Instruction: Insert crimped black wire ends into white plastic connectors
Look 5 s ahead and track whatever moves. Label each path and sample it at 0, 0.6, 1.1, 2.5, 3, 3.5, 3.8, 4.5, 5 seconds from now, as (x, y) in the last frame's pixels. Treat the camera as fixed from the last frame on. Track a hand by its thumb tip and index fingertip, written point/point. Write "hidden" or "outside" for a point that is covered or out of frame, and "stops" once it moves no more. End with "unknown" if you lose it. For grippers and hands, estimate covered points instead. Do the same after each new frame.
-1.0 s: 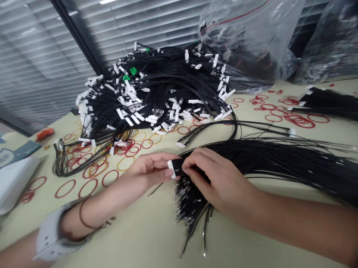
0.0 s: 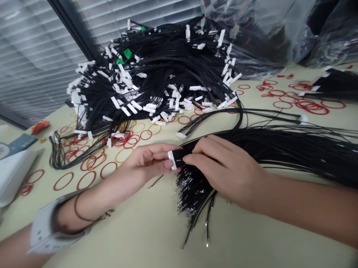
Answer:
wide white connector with black wires: (174, 159) (175, 161) (176, 162) (169, 154) (170, 156) (173, 160) stops
left hand: (177, 162)/(186, 150) (178, 164)/(186, 155) (179, 166)/(188, 152) (172, 157)/(177, 147) (173, 157)/(180, 148) (176, 162)/(184, 153) (176, 163)/(185, 154) (177, 162)/(184, 152) (179, 165)/(187, 153)
right hand: (195, 161)/(194, 166) (191, 164)/(195, 171) (192, 166)/(190, 173) (188, 162)/(187, 163) (196, 158)/(184, 161) (196, 159)/(187, 157) (195, 161)/(187, 158) (199, 162)/(193, 165) (196, 163)/(188, 161)

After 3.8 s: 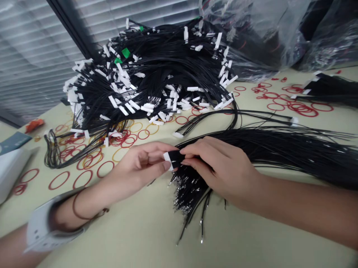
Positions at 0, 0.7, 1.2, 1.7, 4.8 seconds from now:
wide white connector with black wires: (171, 160) (170, 159) (171, 161) (171, 161) outside
left hand: (173, 163)/(181, 153) (174, 161)/(180, 151) (175, 164)/(183, 153) (175, 168)/(186, 162) (256, 133)/(245, 127)
right hand: (190, 160)/(183, 157) (194, 161)/(188, 164) (191, 162)/(184, 160) (190, 163)/(179, 159) outside

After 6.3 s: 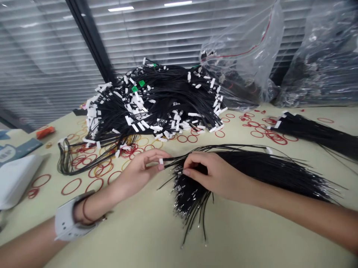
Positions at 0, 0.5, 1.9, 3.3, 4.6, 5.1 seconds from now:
white connector with a few black wires: (162, 161) (165, 164) (169, 170) (171, 173) (172, 175) (174, 179)
black wire with crimped end: (186, 170) (186, 166) (185, 172) (181, 174) (182, 174) (178, 178)
left hand: (166, 164)/(170, 157) (171, 167)/(171, 154) (174, 173)/(179, 167) (175, 177)/(181, 170) (176, 179)/(185, 169) (179, 185)/(190, 175)
right hand: (186, 171)/(187, 175) (188, 164)/(186, 170) (189, 172)/(187, 177) (186, 175)/(183, 179) (187, 175)/(183, 177) (185, 179)/(182, 185)

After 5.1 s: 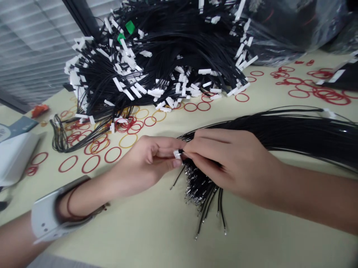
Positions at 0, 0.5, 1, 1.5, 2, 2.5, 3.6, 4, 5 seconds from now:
white connector with a few black wires: (177, 154) (174, 152) (176, 152) (176, 153) (178, 154) (179, 155) (181, 145) (181, 142) (181, 149)
black wire with crimped end: (183, 153) (185, 149) (186, 150) (185, 151) (183, 154) (184, 153) (187, 145) (187, 143) (187, 150)
left hand: (185, 161)/(200, 149) (182, 157)/(191, 143) (183, 157)/(193, 144) (182, 158)/(193, 141) (184, 160)/(194, 148) (182, 160)/(198, 146) (188, 152)/(188, 141) (185, 151)/(192, 142) (182, 157)/(188, 155)
right hand: (193, 154)/(190, 161) (195, 153)/(191, 156) (196, 155)/(192, 159) (196, 157)/(189, 160) (197, 160)/(193, 168) (192, 155)/(189, 157) (193, 147)/(188, 151) (191, 145)/(186, 149) (194, 156)/(190, 160)

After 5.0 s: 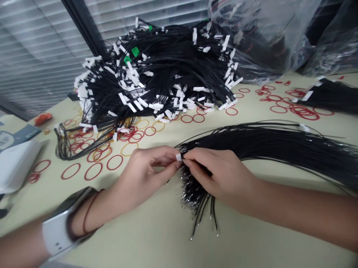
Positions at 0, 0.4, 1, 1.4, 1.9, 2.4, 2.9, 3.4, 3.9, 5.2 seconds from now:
white connector with a few black wires: (179, 157) (180, 156) (176, 150) (173, 146) (178, 153) (180, 154) (180, 156) (180, 156) (179, 156) (180, 161)
black wire with crimped end: hidden hidden (188, 158) (195, 148) (191, 150) (191, 153) (191, 154) (190, 155) (190, 156) (190, 161)
left hand: (179, 164)/(184, 162) (182, 161)/(185, 160) (180, 152)/(182, 151) (178, 148)/(179, 146) (181, 156)/(184, 158) (183, 159)/(188, 155) (183, 159)/(188, 157) (183, 160)/(187, 157) (182, 161)/(186, 159) (183, 165)/(186, 161)
right hand: (190, 163)/(187, 167) (189, 154)/(189, 164) (189, 158)/(191, 158) (202, 147)/(199, 150) (196, 151)/(194, 155) (194, 154)/(194, 158) (195, 154)/(195, 158) (196, 156)/(195, 158) (197, 155)/(194, 160) (198, 160)/(195, 164)

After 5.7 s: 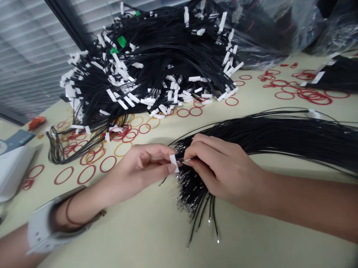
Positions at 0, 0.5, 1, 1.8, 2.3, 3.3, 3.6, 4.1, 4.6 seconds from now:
white connector with a few black wires: (174, 162) (177, 165) (174, 159) (168, 149) (165, 146) (169, 154) (170, 155) (172, 159) (173, 160)
black wire with crimped end: hidden hidden hidden hidden (190, 155) (186, 152) (186, 154) (182, 158) (180, 160)
left hand: (178, 167)/(180, 165) (182, 170)/(184, 165) (177, 162)/(180, 161) (170, 153)/(173, 153) (169, 149)/(169, 144) (174, 158)/(176, 155) (174, 160)/(177, 156) (176, 162)/(181, 158) (175, 162)/(181, 155)
right hand: (191, 158)/(189, 165) (196, 162)/(189, 170) (191, 157)/(182, 158) (193, 152)/(184, 150) (196, 157)/(186, 144) (195, 154)/(186, 153) (194, 156)/(187, 150) (192, 163)/(184, 165) (191, 164)/(184, 165)

